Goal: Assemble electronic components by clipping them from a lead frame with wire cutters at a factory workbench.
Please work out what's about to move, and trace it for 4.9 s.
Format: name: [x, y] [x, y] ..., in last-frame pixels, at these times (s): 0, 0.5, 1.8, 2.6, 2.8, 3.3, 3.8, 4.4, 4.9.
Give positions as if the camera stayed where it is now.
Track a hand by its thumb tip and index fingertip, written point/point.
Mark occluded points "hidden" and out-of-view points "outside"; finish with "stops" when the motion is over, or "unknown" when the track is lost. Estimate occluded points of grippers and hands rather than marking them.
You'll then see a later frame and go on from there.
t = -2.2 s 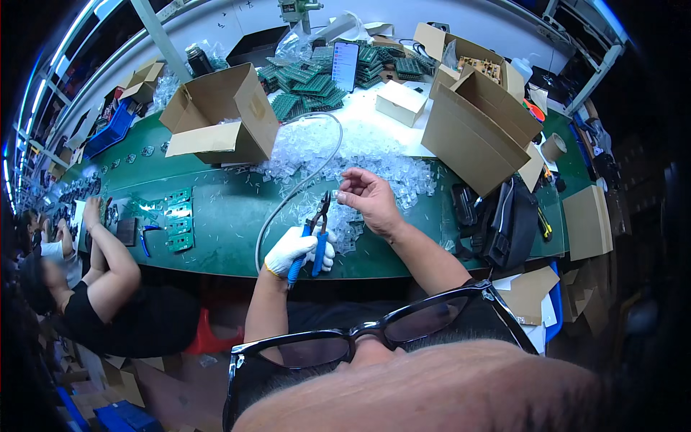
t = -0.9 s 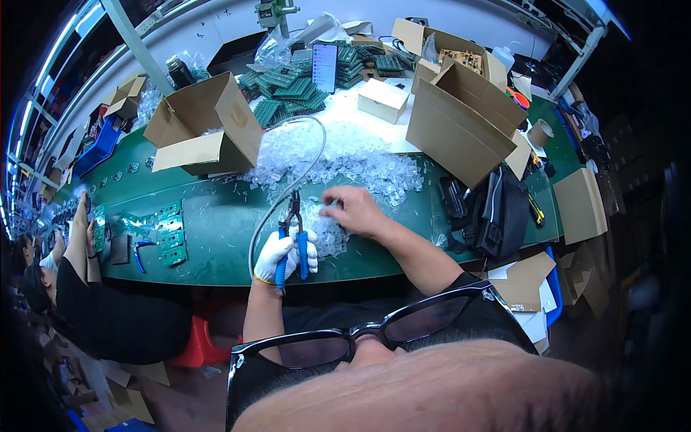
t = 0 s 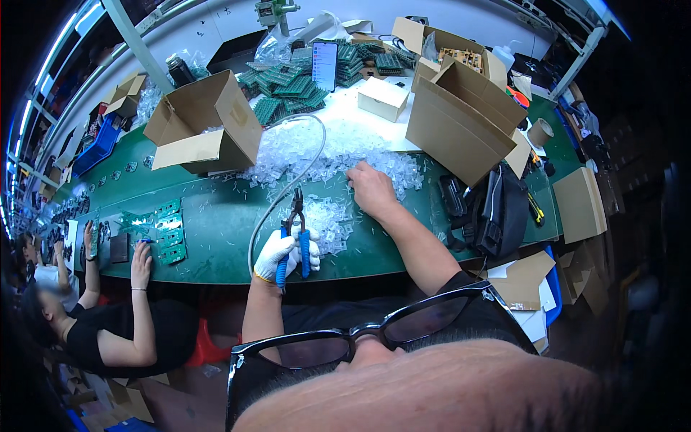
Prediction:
blue-handled wire cutters: [295, 226] [303, 228] [308, 230] [296, 225] [295, 225] [301, 226] stops
small clear plastic piece: [350, 178] [326, 193] [323, 200] hidden hidden hidden hidden hidden hidden
small clear plastic piece: hidden hidden hidden hidden [333, 173] [328, 189] [315, 198] stops
left hand: [291, 240]/[315, 235] [300, 243]/[319, 237] [318, 246]/[320, 245] [290, 238]/[316, 232] [289, 237]/[315, 233] [297, 238]/[319, 235] [296, 240]/[320, 234] [301, 242]/[321, 238] [305, 241]/[314, 241]
right hand: [354, 184]/[352, 180] [330, 191]/[328, 187] [328, 199]/[328, 195] [336, 180]/[330, 171] [339, 178]/[335, 173] [331, 185]/[331, 181] [326, 193]/[325, 186] [313, 203]/[319, 193] [319, 205]/[324, 196]

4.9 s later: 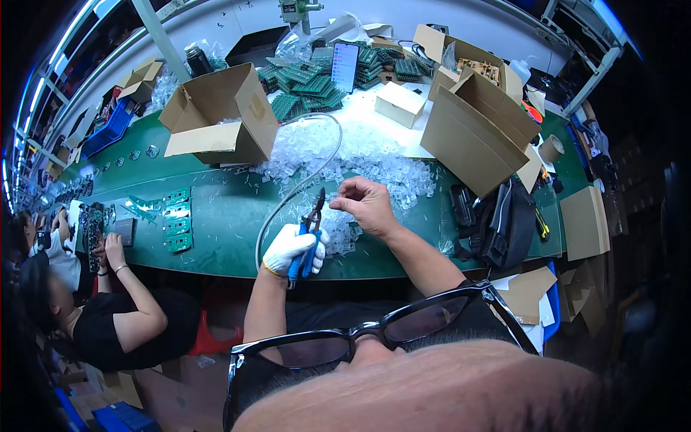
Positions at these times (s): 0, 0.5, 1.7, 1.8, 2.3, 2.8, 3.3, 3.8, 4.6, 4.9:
blue-handled wire cutters: [313, 225] [286, 222] [296, 220] [291, 218] [298, 228] [302, 231] [289, 225] [291, 225] [302, 227] [301, 227]
small clear plastic piece: hidden hidden [323, 190] [325, 188] [311, 199] [315, 200] [325, 212] hidden hidden hidden
small clear plastic piece: hidden hidden hidden hidden hidden hidden hidden [338, 170] [321, 188] [320, 192]
left hand: [315, 239]/[324, 240] [269, 225]/[302, 223] [281, 229]/[320, 228] [283, 228]/[312, 224] [303, 238]/[312, 234] [312, 241]/[313, 240] [293, 236]/[305, 233] [293, 237]/[308, 233] [305, 238]/[314, 237] [304, 238]/[313, 237]
right hand: [332, 204]/[337, 196] [332, 200]/[333, 191] [325, 192]/[325, 185] [326, 189]/[325, 183] [318, 196]/[317, 192] [320, 199]/[320, 194] [328, 214]/[324, 204] [338, 173]/[336, 165] [325, 193]/[320, 176] [324, 197]/[318, 187]

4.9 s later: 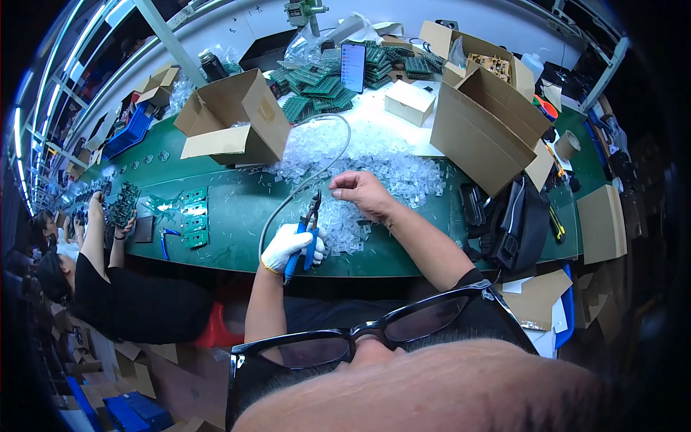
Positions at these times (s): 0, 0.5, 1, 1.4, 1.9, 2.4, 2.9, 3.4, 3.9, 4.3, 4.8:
small clear plastic piece: [330, 191] [327, 192] [326, 194] [329, 196] [329, 209] hidden hidden hidden hidden hidden hidden
small clear plastic piece: hidden hidden hidden hidden hidden [350, 171] [338, 186] [332, 187] stops
right hand: [333, 196]/[328, 186] [333, 190]/[328, 175] [331, 195]/[331, 167] [333, 197]/[333, 168] [332, 215]/[329, 199] [355, 177]/[351, 169] [343, 191]/[337, 182] [338, 182]/[333, 179] [333, 191]/[330, 166] [336, 191]/[337, 158] [334, 192]/[333, 173]

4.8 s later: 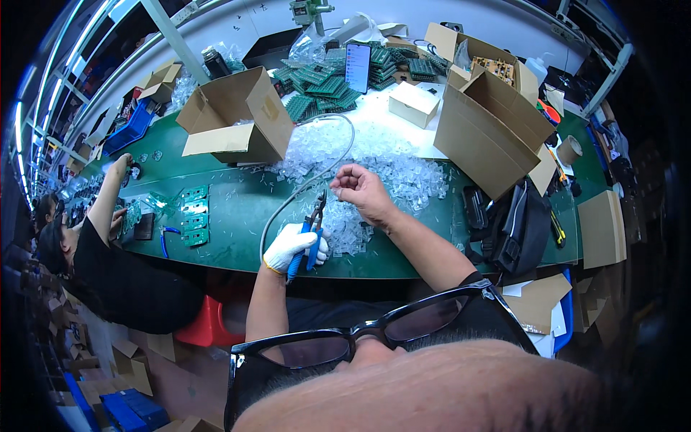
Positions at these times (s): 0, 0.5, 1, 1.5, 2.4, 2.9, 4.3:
small clear plastic piece: hidden hidden hidden hidden [339, 188] [330, 194] [331, 199]
right hand: [337, 193]/[336, 174] [337, 196]/[337, 171] [338, 196]/[338, 173] [377, 174]/[371, 169] [345, 188]/[342, 180] [337, 200]/[330, 184] [334, 202]/[335, 194]

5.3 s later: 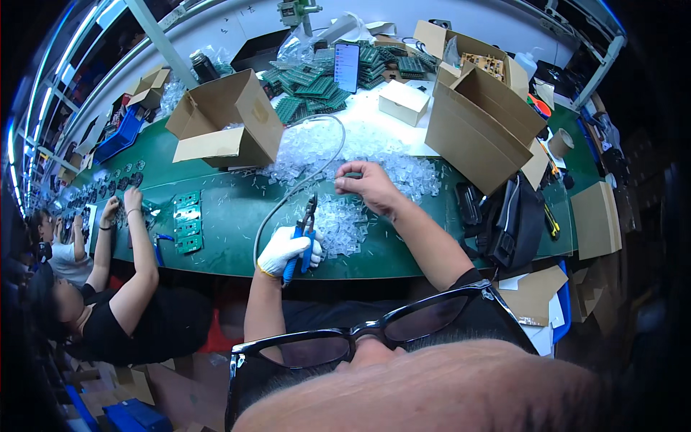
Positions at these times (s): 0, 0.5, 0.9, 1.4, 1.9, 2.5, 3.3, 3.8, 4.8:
small clear plastic piece: [337, 184] [317, 198] [316, 197] [318, 197] [319, 214] hidden hidden hidden hidden
small clear plastic piece: hidden hidden hidden hidden hidden hidden [334, 182] [316, 197] [320, 209]
right hand: [338, 182]/[336, 179] [322, 195]/[323, 193] [321, 195]/[322, 194] [322, 194]/[324, 192] [320, 216]/[324, 206] [367, 172]/[361, 167] [335, 183]/[332, 178] [322, 194]/[320, 189] [321, 208]/[327, 201]

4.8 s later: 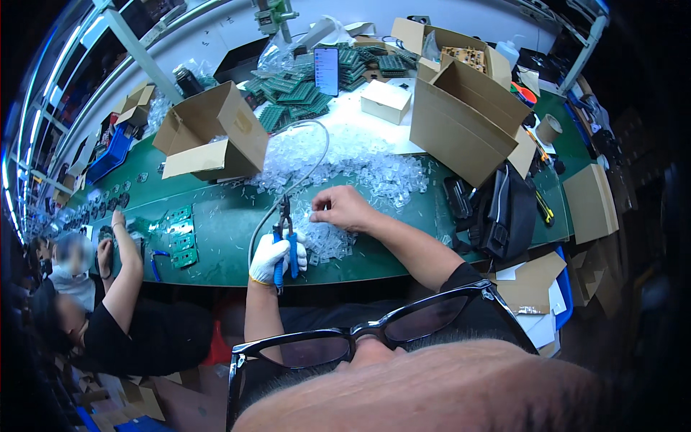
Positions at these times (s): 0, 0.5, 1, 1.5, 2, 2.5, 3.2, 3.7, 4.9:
blue-handled wire cutters: [285, 230] [288, 231] [289, 231] [298, 234] [296, 234] [298, 234] [298, 235] [283, 232] [298, 232]
small clear plastic piece: hidden hidden [336, 170] [316, 198] [314, 196] [310, 199] [309, 202] [306, 214] hidden
left hand: [286, 242]/[302, 237] [289, 243]/[304, 238] [291, 243]/[307, 238] [303, 247]/[312, 242] [301, 248]/[311, 242] [302, 247]/[312, 241] [307, 245]/[311, 244] [278, 244]/[303, 236] [300, 244]/[312, 240]
right hand: [312, 213]/[317, 205] [364, 173]/[360, 170] [336, 175]/[335, 170] [317, 203]/[311, 188] [319, 192]/[318, 185] [311, 194]/[311, 198] [310, 198]/[313, 198] [308, 219]/[317, 210] [316, 197]/[313, 191]

